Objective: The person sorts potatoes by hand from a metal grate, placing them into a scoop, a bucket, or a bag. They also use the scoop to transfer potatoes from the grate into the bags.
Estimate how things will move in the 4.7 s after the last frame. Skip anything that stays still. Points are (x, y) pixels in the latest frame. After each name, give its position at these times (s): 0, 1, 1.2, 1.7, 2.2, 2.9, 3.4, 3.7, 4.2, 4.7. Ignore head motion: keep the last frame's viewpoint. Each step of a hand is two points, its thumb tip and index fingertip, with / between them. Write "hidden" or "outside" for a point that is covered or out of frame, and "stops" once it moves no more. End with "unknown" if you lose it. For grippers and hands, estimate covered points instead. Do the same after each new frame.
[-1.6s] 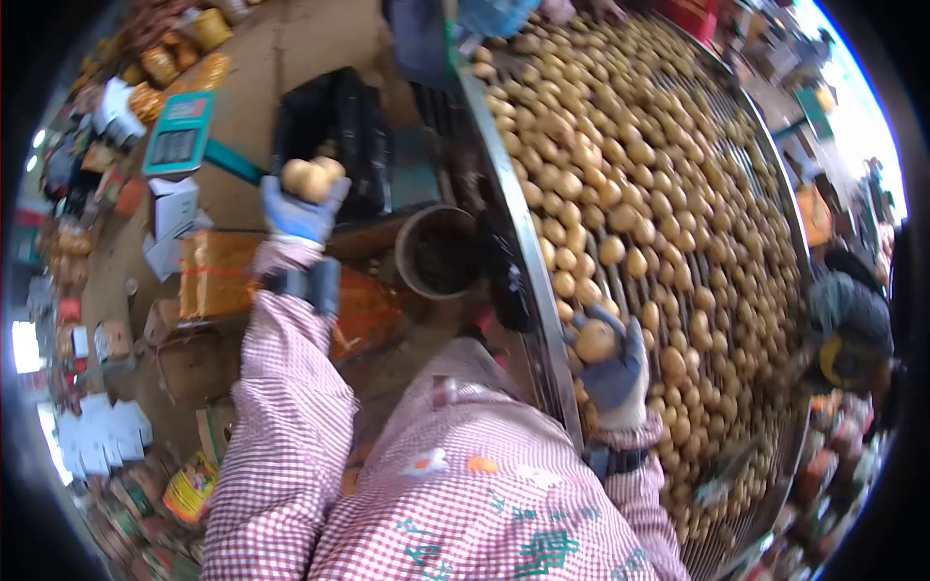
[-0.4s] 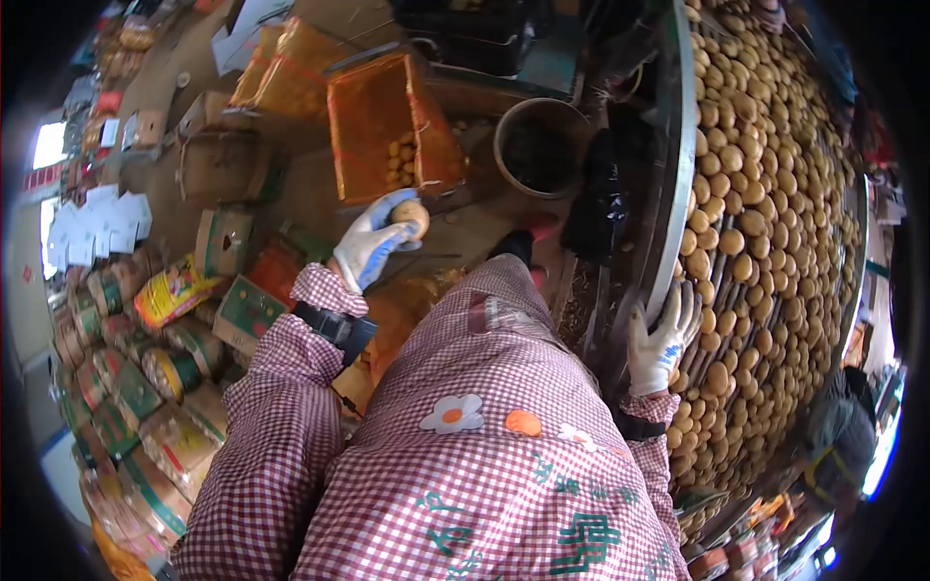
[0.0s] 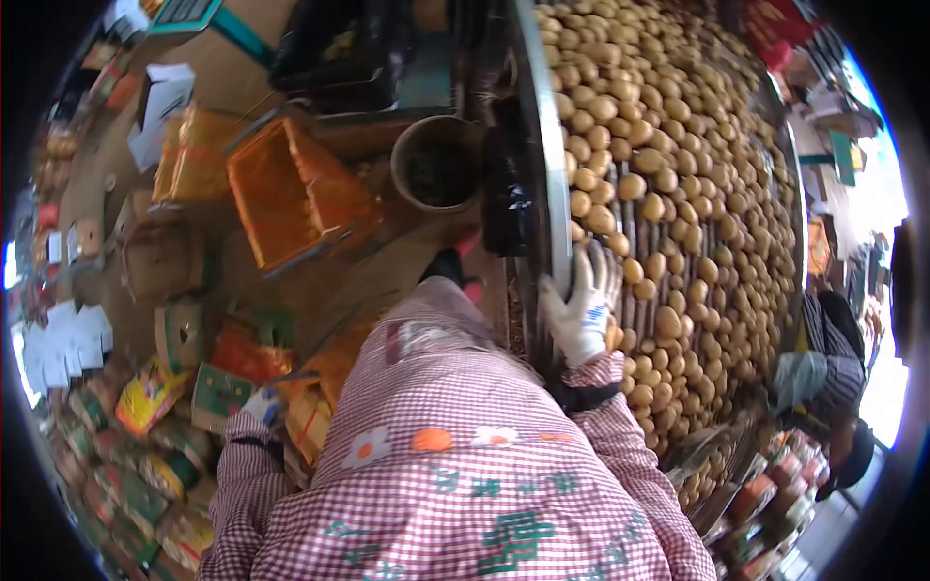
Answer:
handful of yellow potatoes: hidden hidden hidden hidden (723, 180) (732, 201) (665, 202) (657, 196) (661, 223) (647, 220)
left hand: (283, 394)/(287, 386) (616, 214)/(627, 201) (655, 186)/(665, 182) (713, 201)/(718, 192) (737, 197)/(731, 199) (747, 191)/(742, 216) (679, 172)/(685, 208) (669, 162)/(683, 197) (672, 179)/(686, 222) (656, 191)/(664, 223)
right hand: (545, 283)/(581, 249) (644, 292)/(670, 278) (688, 336)/(703, 338) (683, 331)/(691, 333) (683, 329)/(691, 332) (686, 329)/(691, 332) (711, 310)/(725, 310) (689, 230)/(697, 230) (691, 281)/(708, 280) (708, 204)/(709, 195)

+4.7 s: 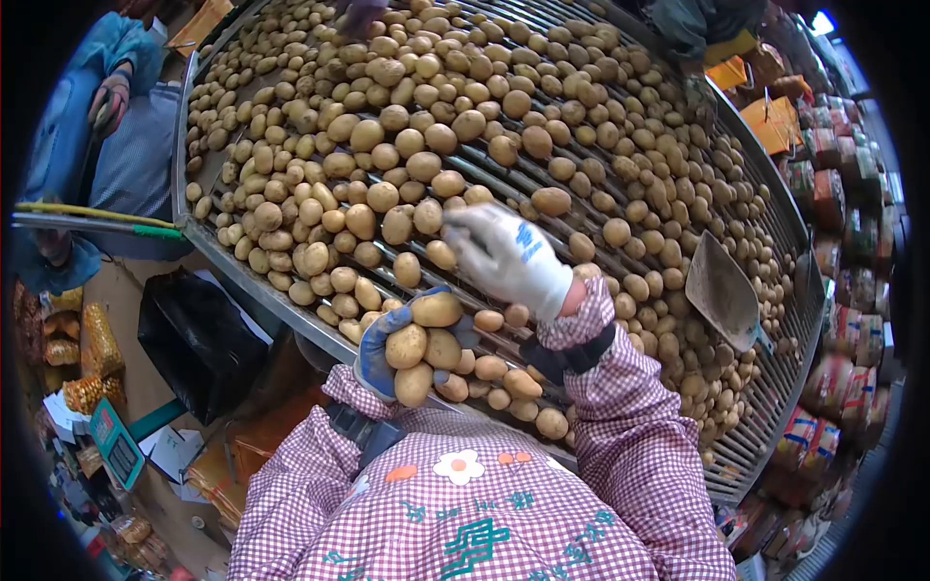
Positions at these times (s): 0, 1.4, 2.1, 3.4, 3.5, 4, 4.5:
handful of yellow potatoes: (423, 344) (291, 376) (174, 409) hidden hidden hidden hidden
pair of yellow potatoes: hidden hidden hidden (365, 151) (357, 144) (248, 232) (216, 373)
left hand: (403, 306)/(443, 312) (263, 356)/(278, 336) (163, 408)/(167, 410) (368, 161)/(373, 131) (359, 140)/(371, 127) (218, 208)/(268, 180) (194, 371)/(211, 347)
right hand: (453, 241)/(450, 219) (283, 327)/(280, 314) (420, 275)/(416, 253) (534, 250)/(551, 231) stops

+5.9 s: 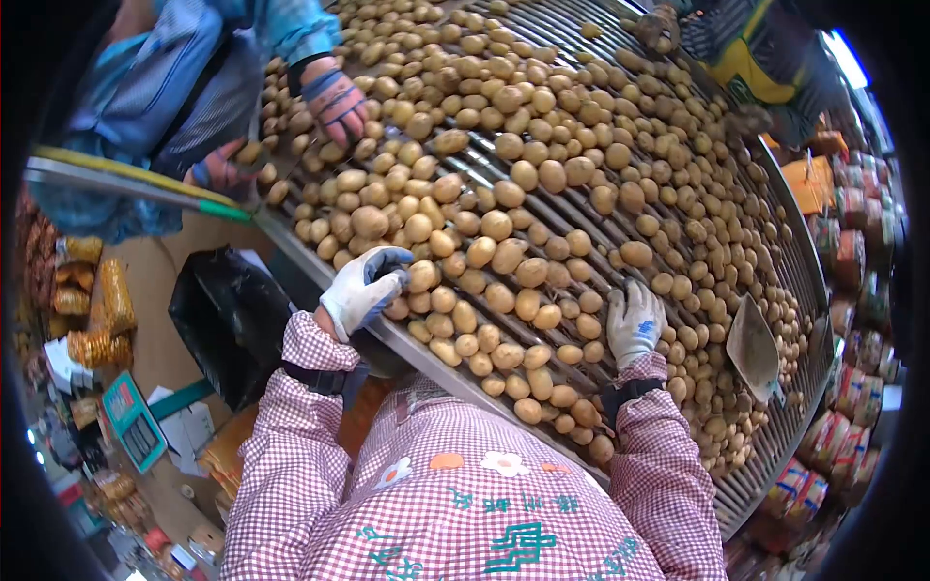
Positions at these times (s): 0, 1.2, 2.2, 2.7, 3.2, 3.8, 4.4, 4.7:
handful of yellow potatoes: hidden (462, 227) (425, 265) (438, 278) (436, 274) (428, 269) (420, 269) (418, 271)
left hand: (398, 274)/(402, 256) (439, 195)/(476, 193) (386, 231)/(440, 220) (409, 232)/(453, 241) (423, 235)/(462, 242) (409, 231)/(457, 226) (393, 243)/(435, 225) (395, 243)/(439, 226)
right hand: (616, 295)/(630, 282) (621, 290)/(633, 278) (514, 194)/(530, 171) (526, 195)/(531, 168) (511, 177)/(510, 148) (528, 183)/(497, 180) (495, 124)/(508, 88) (427, 159)/(407, 131)

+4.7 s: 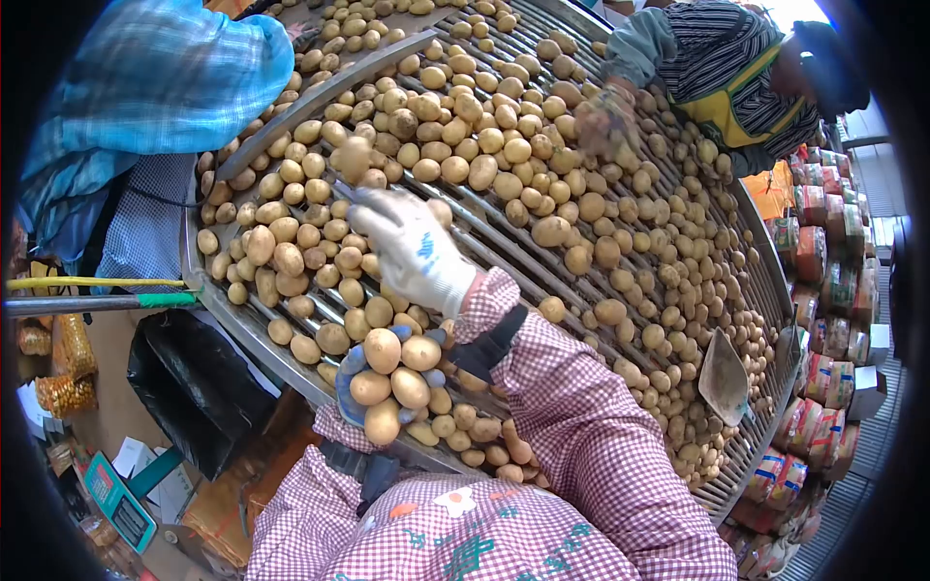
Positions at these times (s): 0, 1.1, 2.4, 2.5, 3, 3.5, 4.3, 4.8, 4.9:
handful of yellow potatoes: (392, 381) (381, 357) (173, 458) (196, 427) hidden hidden hidden hidden hidden
left hand: (361, 346)/(410, 331) (430, 378)/(389, 330) (170, 466)/(167, 449) (176, 452)/(184, 443) (348, 420)/(373, 397) (409, 403)/(431, 396) (393, 392)/(437, 395) (387, 402)/(431, 399) (388, 403)/(432, 401)
right hand: (388, 239)/(363, 208) (427, 372)/(424, 311) (412, 423)/(399, 388) (510, 390)/(509, 353) (497, 425)/(512, 396) (470, 383)/(466, 350) (518, 253)/(538, 208) (566, 207)/(574, 173) (558, 216)/(567, 181)

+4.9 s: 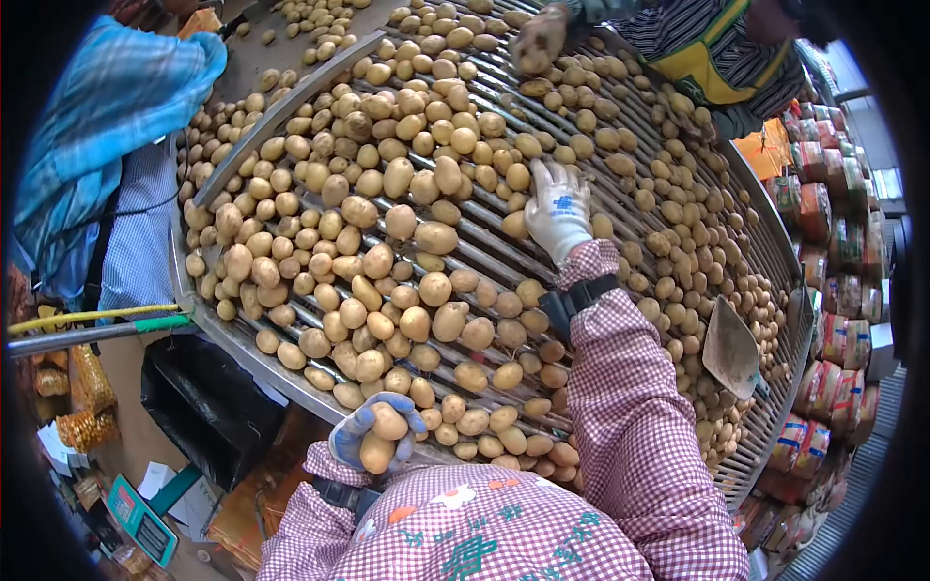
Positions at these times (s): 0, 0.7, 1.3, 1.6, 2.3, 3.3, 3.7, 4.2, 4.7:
handful of yellow potatoes: (382, 437) (381, 436) (359, 412) (366, 419) (370, 416) (371, 417) (373, 416) (374, 415) (361, 416)
oval blemished potato: hidden hidden hidden hidden hidden hidden hidden (557, 207) (382, 359)
left hand: (360, 408)/(407, 403) (362, 406)/(407, 402) (306, 382)/(354, 362) (315, 378)/(367, 384) (314, 388)/(369, 360) (318, 388)/(366, 358) (321, 386)/(376, 359) (322, 389)/(377, 360) (308, 395)/(350, 367)
right hand: (531, 197)/(536, 158) (560, 221)/(544, 198) (407, 251)/(402, 221) (417, 205)/(424, 175) (541, 184)/(540, 157) (522, 177)/(532, 165) (522, 153)/(520, 127) (585, 206)/(555, 182) (396, 368)/(381, 320)

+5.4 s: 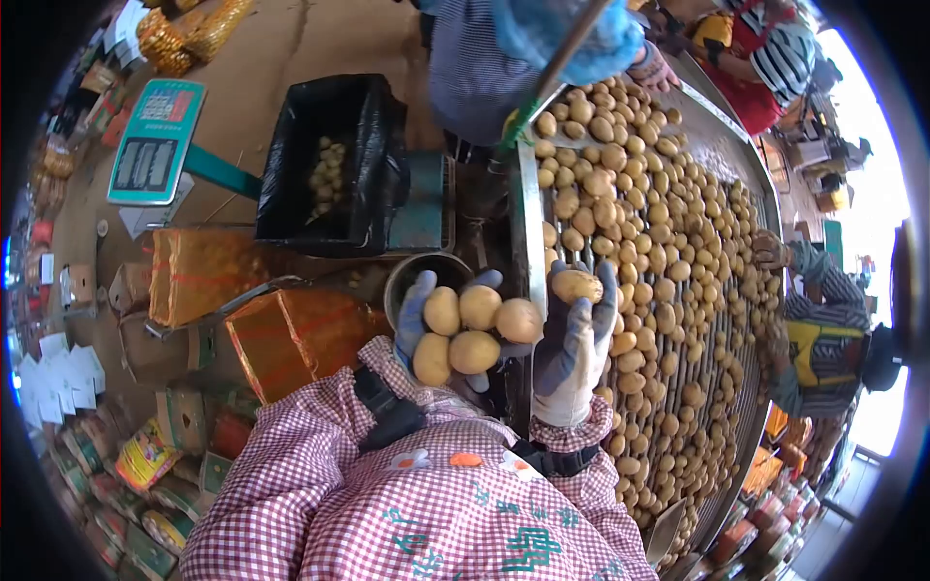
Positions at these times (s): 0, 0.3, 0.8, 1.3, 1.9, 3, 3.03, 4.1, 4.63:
handful of yellow potatoes: (469, 330) (324, 237) hidden hidden hidden hidden hidden hidden hidden
oval blemished potato: (577, 286) (618, 310) hidden hidden hidden hidden hidden hidden hidden
left hand: (421, 264)/(482, 261) (274, 220)/(329, 193) (458, 244)/(465, 230) (565, 503)/(589, 500) (632, 379)/(656, 368) (598, 517)/(611, 508) (598, 518)/(610, 510) (610, 500)/(603, 500) (602, 470)/(600, 479)
right hand: (593, 300)/(602, 264) (635, 318)/(638, 295) (618, 408)/(639, 398) (584, 554)/(594, 564) (588, 527)/(597, 535) (592, 547)/(610, 555) (593, 547)/(610, 555) (604, 515)/(623, 504) (601, 515)/(624, 512)

